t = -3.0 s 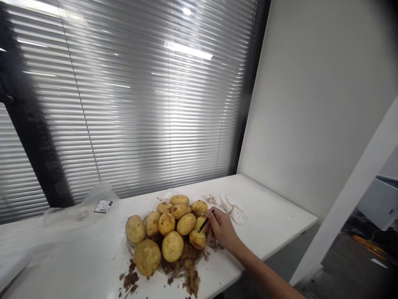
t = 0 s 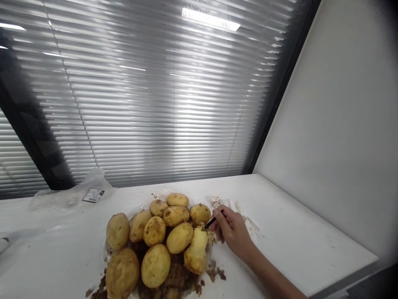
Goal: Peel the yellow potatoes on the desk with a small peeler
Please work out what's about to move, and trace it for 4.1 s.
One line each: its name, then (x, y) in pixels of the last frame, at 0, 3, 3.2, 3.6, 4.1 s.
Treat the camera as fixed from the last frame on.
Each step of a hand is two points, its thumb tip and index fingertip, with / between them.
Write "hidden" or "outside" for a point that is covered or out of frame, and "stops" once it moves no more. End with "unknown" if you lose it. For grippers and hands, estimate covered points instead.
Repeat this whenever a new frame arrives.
small black peeler: (211, 222) hidden hidden hidden (218, 234)

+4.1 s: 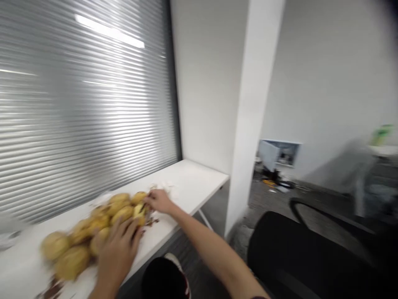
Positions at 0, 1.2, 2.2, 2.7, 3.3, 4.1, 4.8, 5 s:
small black peeler: (146, 202) (143, 205) (143, 203) (142, 205) (141, 209) (142, 208) (140, 209) (140, 213)

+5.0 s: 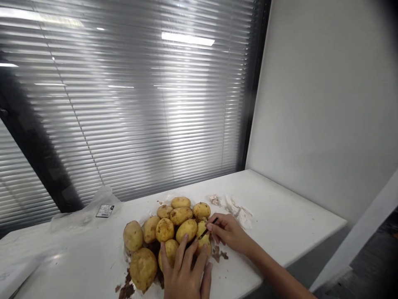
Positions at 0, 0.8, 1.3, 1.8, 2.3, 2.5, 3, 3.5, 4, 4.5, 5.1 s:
small black peeler: (207, 230) (211, 225) (212, 221) (214, 223) (211, 230) (212, 223) (209, 221) (208, 224) (214, 228) (216, 221) (216, 219)
right hand: (207, 221)/(209, 227) (209, 217)/(211, 224) (211, 216)/(214, 222) (211, 218)/(214, 225) (211, 219)/(213, 226) (212, 219)/(213, 225) (210, 219)/(211, 226) (209, 221)/(209, 227) (212, 220)/(214, 227) (215, 217)/(217, 223) (215, 216)/(217, 222)

